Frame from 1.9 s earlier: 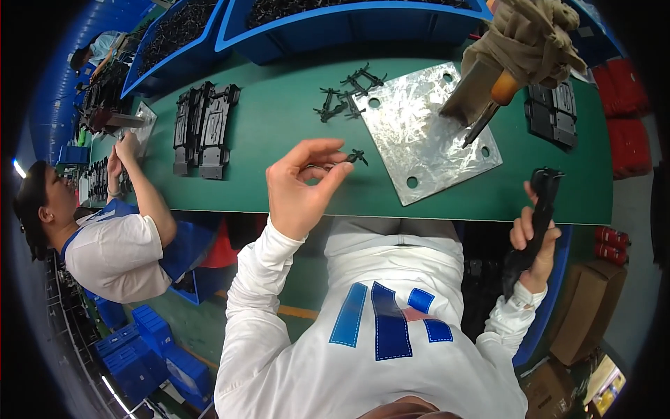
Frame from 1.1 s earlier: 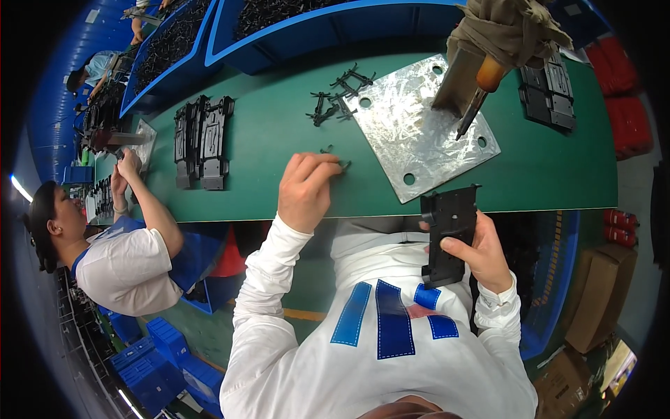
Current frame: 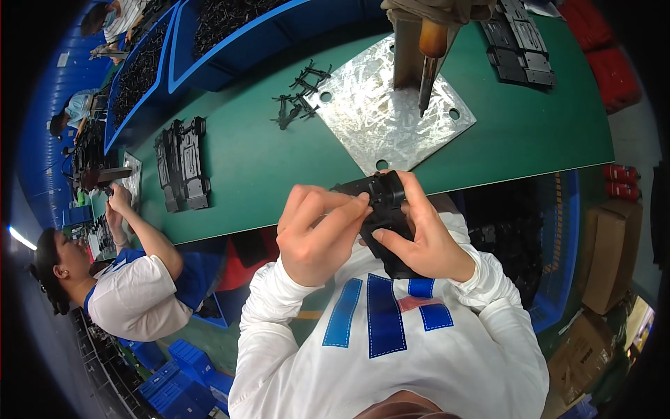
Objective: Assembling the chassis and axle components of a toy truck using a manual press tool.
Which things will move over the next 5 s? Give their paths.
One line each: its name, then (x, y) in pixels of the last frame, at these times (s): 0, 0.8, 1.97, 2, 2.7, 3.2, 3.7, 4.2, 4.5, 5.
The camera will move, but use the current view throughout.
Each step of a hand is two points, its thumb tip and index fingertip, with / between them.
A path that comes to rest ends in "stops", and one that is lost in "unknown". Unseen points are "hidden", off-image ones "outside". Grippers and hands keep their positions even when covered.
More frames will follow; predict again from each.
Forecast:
black plastic toy truck chassis: (392, 224) (394, 226) (410, 238) (409, 238) (405, 238) (404, 238) (405, 245) (400, 245) (403, 237) (396, 233)
small black plastic axle piece: (375, 196) (379, 208) (405, 225) (404, 225) (391, 214) (389, 219) (390, 232) (391, 238) (389, 232) (387, 229)
left hand: (357, 207)/(360, 200) (356, 246)/(379, 220) (384, 248)/(390, 245) (386, 246)/(387, 245) (375, 237)/(370, 215) (375, 237)/(367, 223) (382, 258)/(355, 210) (383, 257)/(378, 223) (371, 247)/(363, 217) (359, 242)/(357, 217)
right hand: (380, 232)/(382, 169) (385, 212)/(396, 204) (419, 222)/(418, 214) (419, 222)/(418, 215) (407, 205)/(415, 211) (402, 217)/(417, 215) (407, 225)/(415, 220) (407, 238)/(415, 226) (389, 265)/(396, 198) (386, 254)/(395, 197)

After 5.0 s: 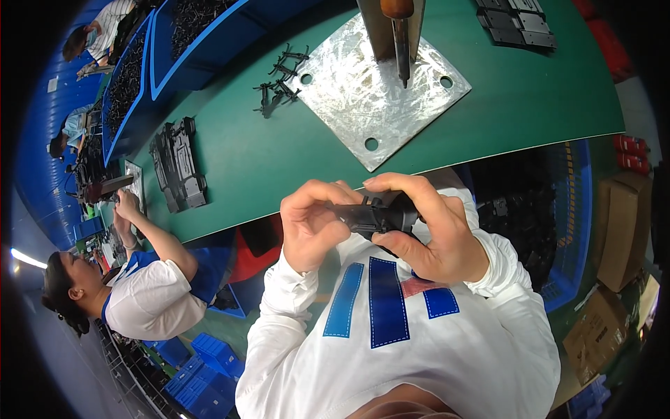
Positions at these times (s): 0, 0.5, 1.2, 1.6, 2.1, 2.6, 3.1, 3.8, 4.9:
black plastic toy truck chassis: (385, 218) (389, 197) (388, 202) (396, 191) (437, 189) (440, 169) (429, 170) stops
left hand: (348, 229)/(343, 203) (360, 197)/(348, 176) (372, 206)/(354, 180) (364, 198)/(361, 175) (396, 171)/(398, 142) (391, 141)/(373, 109) (388, 146)/(366, 110) (381, 139)/(359, 111) (380, 135)/(358, 109)
right hand: (375, 241)/(378, 179) (373, 216)/(388, 165) (387, 220)/(372, 193) (380, 219)/(369, 183) (433, 166)/(419, 126) (445, 114)/(403, 125) (441, 112)/(392, 118) (440, 109)/(383, 118) (439, 107)/(382, 115)

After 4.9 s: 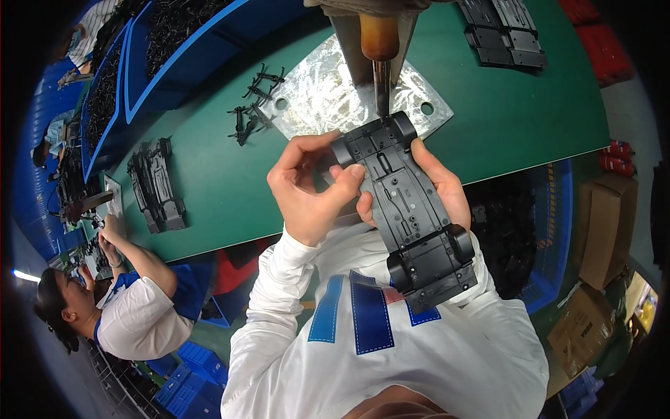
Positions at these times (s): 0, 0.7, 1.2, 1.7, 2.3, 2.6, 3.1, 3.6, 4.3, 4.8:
black plastic toy truck chassis: (403, 204) (403, 204) (403, 204) (402, 204) (403, 204) (403, 205) (403, 204) (405, 205) (416, 199) (423, 200)
left hand: (357, 169)/(334, 140) (355, 167)/(334, 138) (354, 167)/(333, 139) (354, 167)/(333, 140) (353, 167)/(333, 140) (354, 167)/(333, 140) (353, 167)/(334, 141) (355, 168)/(334, 141) (375, 165)/(361, 135) (381, 162)/(367, 127)
right hand: (418, 139)/(359, 146) (417, 138)/(356, 148) (416, 138)/(356, 148) (416, 138)/(356, 148) (417, 138)/(357, 149) (416, 138)/(357, 148) (415, 139)/(357, 148) (416, 138)/(356, 149) (432, 139)/(382, 140) (444, 135)/(395, 133)

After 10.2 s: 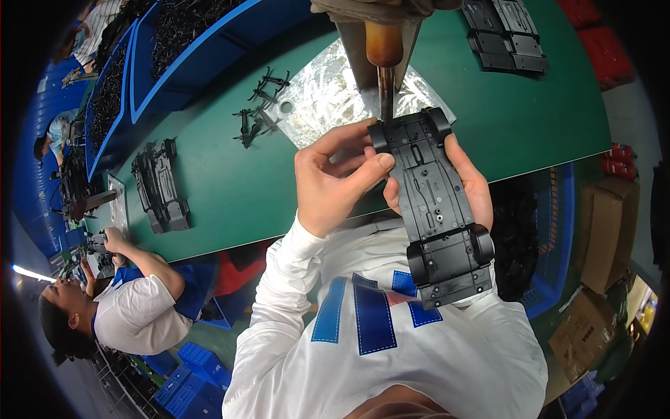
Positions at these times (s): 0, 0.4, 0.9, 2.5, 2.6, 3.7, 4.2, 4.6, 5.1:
black plastic toy truck chassis: (431, 198) (431, 198) (431, 198) (417, 184) (417, 184) (419, 173) stops
left hand: (386, 159)/(374, 124) (386, 160)/(374, 125) (386, 159)/(372, 123) (377, 146)/(365, 114) (377, 145)/(364, 113) (376, 136)/(365, 105) stops
right hand: (451, 135)/(397, 132) (454, 134)/(401, 133) (450, 134)/(399, 133) (437, 125)/(397, 120) (437, 125)/(397, 119) (436, 114)/(397, 106) stops

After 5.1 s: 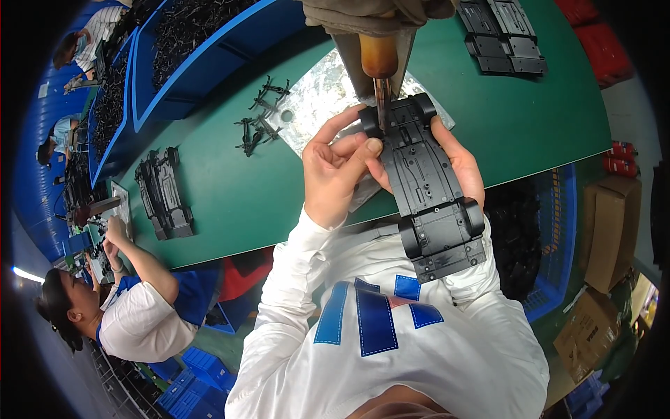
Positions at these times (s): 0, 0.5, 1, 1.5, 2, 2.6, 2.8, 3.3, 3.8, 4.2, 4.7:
black plastic toy truck chassis: (421, 179) (422, 179) (422, 178) (422, 178) (421, 179) (422, 179) (420, 186) (407, 209) (390, 214) (391, 200) (387, 188)
left hand: (376, 145)/(364, 112) (376, 144)/(364, 112) (376, 144)/(364, 111) (375, 144)/(364, 111) (375, 145)/(364, 112) (376, 145)/(363, 113) (374, 150)/(360, 121) (364, 173)/(350, 143) (350, 185)/(332, 150) (347, 164)/(336, 139) (344, 152)/(334, 124)
right hand: (437, 118)/(398, 112) (437, 117)/(398, 110) (437, 118)/(398, 111) (436, 118)/(397, 111) (436, 118)/(394, 113) (437, 118)/(395, 113) (435, 127)/(393, 123) (423, 149)/(378, 147) (408, 169)/(382, 169) (407, 156)/(380, 161) (404, 139)/(377, 145)

